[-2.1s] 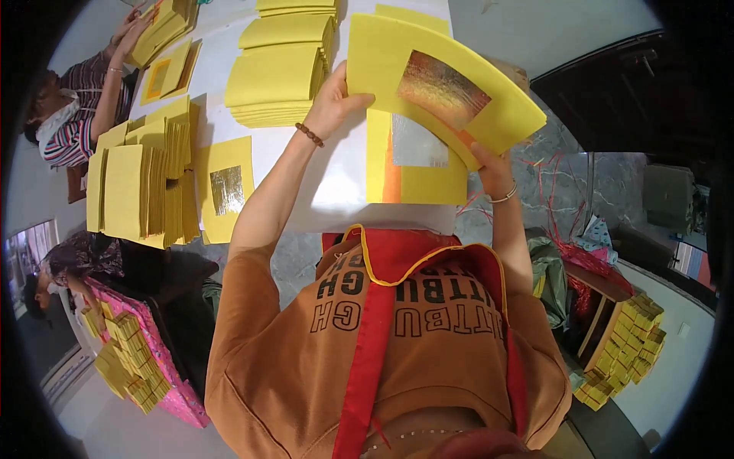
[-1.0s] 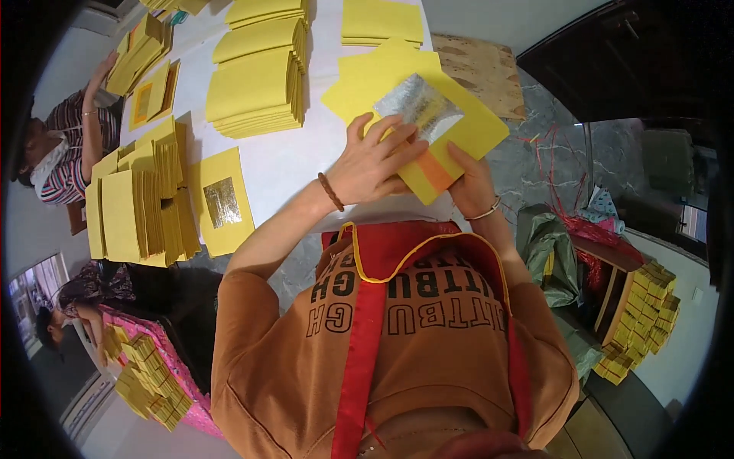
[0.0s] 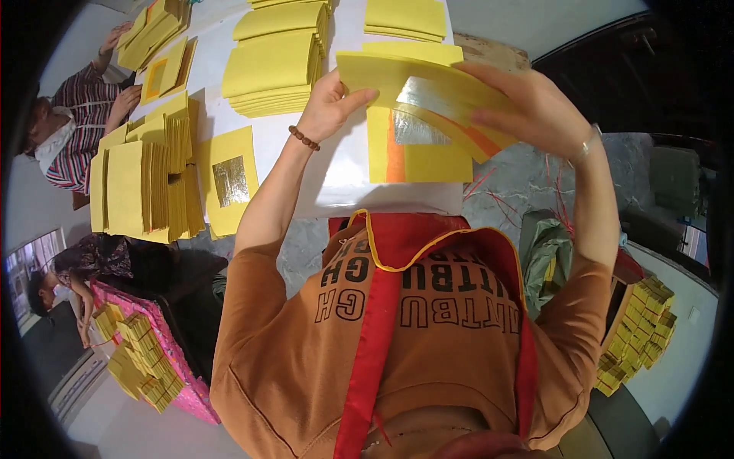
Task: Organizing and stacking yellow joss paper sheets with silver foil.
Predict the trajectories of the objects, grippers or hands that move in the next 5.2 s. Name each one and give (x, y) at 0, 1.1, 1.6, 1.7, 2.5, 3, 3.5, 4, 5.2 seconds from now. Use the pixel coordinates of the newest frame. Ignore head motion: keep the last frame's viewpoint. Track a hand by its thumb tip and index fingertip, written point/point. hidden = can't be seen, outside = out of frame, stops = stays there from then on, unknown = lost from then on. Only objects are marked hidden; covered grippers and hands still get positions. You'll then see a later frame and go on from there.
bundle of yellow joss paper with silver foil: (431, 101) (429, 143) (420, 108) (419, 110) (419, 102) (419, 107) (419, 103) (428, 90) (398, 10)
left hand: (374, 94)/(377, 74) (379, 167)/(385, 154) (375, 120)/(369, 98) (374, 120)/(361, 89) (422, 169)/(435, 129) (419, 179)/(432, 137) (406, 147)/(431, 116) (407, 125)/(427, 96) (409, 135)/(415, 111)
right hand: (479, 115)/(469, 81) (479, 162)/(475, 141) (470, 124)/(469, 108) (464, 129)/(463, 114) (463, 126)/(462, 111) (451, 139)/(461, 113) (468, 130)/(470, 110) (472, 102)/(471, 83) (419, 30)/(411, 22)

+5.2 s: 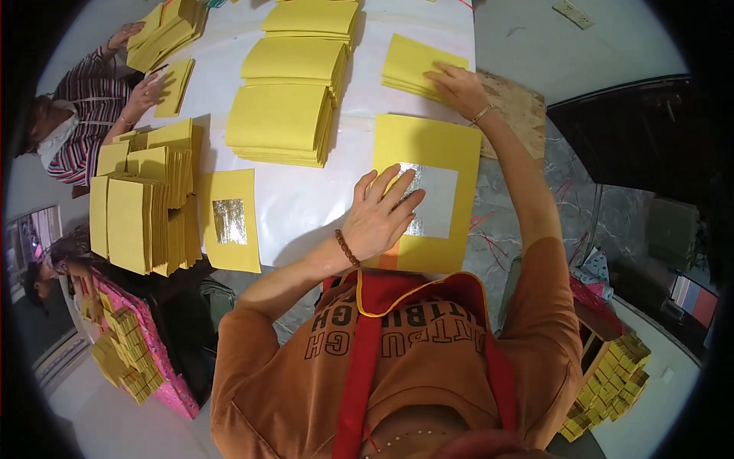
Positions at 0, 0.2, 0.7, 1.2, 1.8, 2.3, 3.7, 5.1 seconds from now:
bundle of yellow joss paper with silver foil: (422, 63) (420, 66) (430, 83) (436, 127) stops
left hand: (409, 217)/(419, 194) (408, 219)/(419, 195) (385, 210)/(388, 179) (372, 214)/(367, 183) (385, 268)/(395, 242) (391, 248)/(391, 242) (386, 243)/(394, 225) (378, 199)/(372, 158)
right hand: (441, 85)/(433, 75) (430, 93)/(424, 81) (449, 72)/(445, 56) (489, 207)/(484, 179) (452, 240)/(440, 226) (476, 242)/(443, 223) (449, 237)/(446, 222) (453, 218)/(462, 197)

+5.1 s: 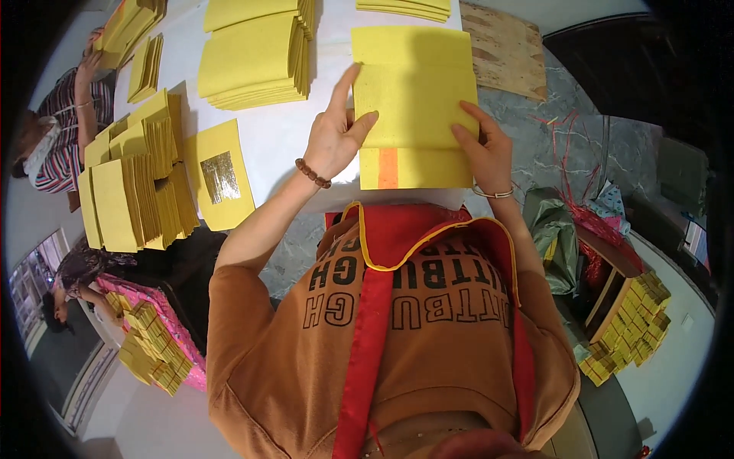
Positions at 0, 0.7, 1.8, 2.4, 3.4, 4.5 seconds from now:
bundle of yellow joss paper with silver foil: (415, 107) (415, 106) (427, 96) outside outside outside
left hand: (368, 115)/(354, 74) (410, 184)/(429, 136) (409, 132)/(438, 101) outside (367, 3)/outside (344, 43)/(349, 27)
right hand: (455, 128)/(462, 106) (451, 130)/(458, 107) (483, 99)/(488, 68) outside (419, 7)/outside (470, 9)/outside

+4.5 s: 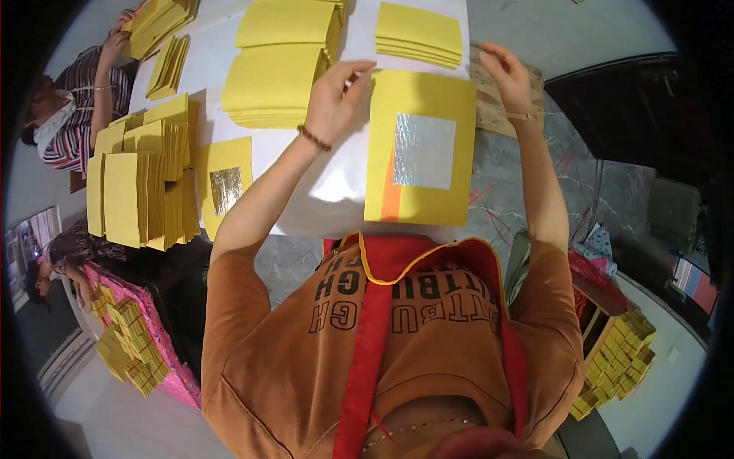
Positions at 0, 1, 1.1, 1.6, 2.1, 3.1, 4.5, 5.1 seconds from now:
bundle of yellow joss paper with silver foil: (421, 147) (421, 147) (421, 147) (422, 151) (422, 151) (423, 152) (424, 148) (421, 187)
left hand: (363, 82)/(370, 66) (388, 214)/(398, 181) (388, 224)/(401, 192) (389, 214)/(395, 203) (386, 198)/(389, 194) (385, 192)/(388, 191) (386, 193)/(387, 192) (368, 193)/(386, 186)
right hand: (480, 59)/(482, 45) (481, 191)/(469, 162) (467, 197)/(454, 173) (466, 193)/(447, 189) (485, 195)/(449, 186) (492, 196)/(449, 178) (452, 192)/(452, 178) (458, 204)/(454, 196)

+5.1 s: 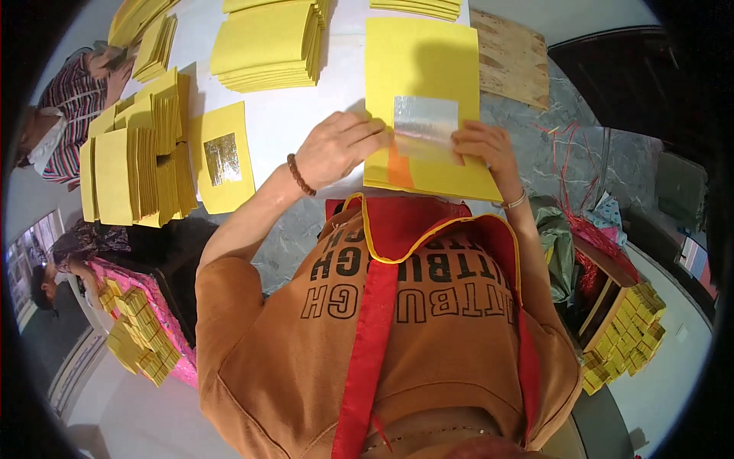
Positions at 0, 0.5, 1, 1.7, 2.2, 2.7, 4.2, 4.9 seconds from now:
bundle of yellow joss paper with silver foil: (425, 135) (425, 98) (423, 98) (425, 98) (423, 98) (425, 93) outside hidden
left hand: (369, 143)/(388, 134) (378, 108)/(376, 111) (379, 104)/(368, 68) (418, 158)/(436, 116) (415, 163)/(430, 119) (411, 127)/(434, 102) (405, 2)/outside (390, 170)/(400, 142)
right hand: (466, 154)/(462, 145) (464, 125)/(476, 99) (466, 119)/(469, 109) (464, 117)/(468, 107) (452, 139)/(463, 119) (496, 125)/(485, 117) (485, 112)/(479, 103) (466, 125)/(463, 115)

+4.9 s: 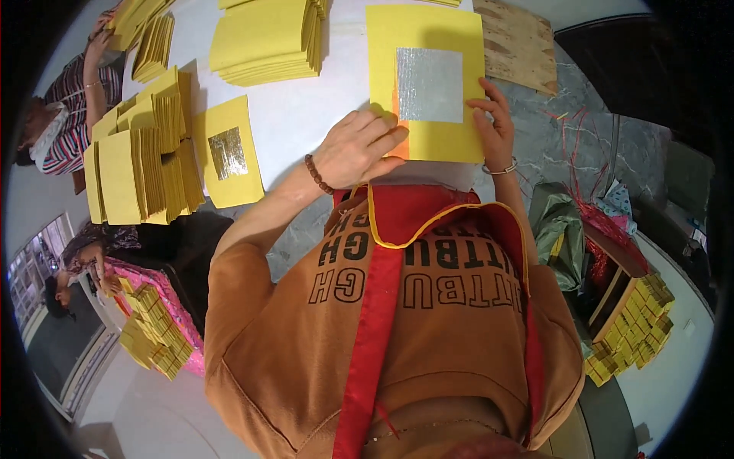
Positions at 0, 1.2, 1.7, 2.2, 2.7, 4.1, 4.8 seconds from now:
bundle of yellow joss paper with silver foil: (427, 85) (428, 82) (428, 82) (428, 83) (428, 127) (423, 85) (425, 81)
left hand: (396, 160)/(405, 132) (394, 121)/(396, 125) (395, 121)/(395, 124) (385, 139)/(409, 98) (369, 143)/(390, 131) (415, 148)/(431, 104) (414, 115)/(438, 89)
right hand: (472, 112)/(469, 102) (473, 122)/(471, 102) (465, 129)/(469, 101) (474, 122)/(470, 107) (468, 152)/(467, 140) (463, 101)/(470, 80) (481, 116)/(482, 100)

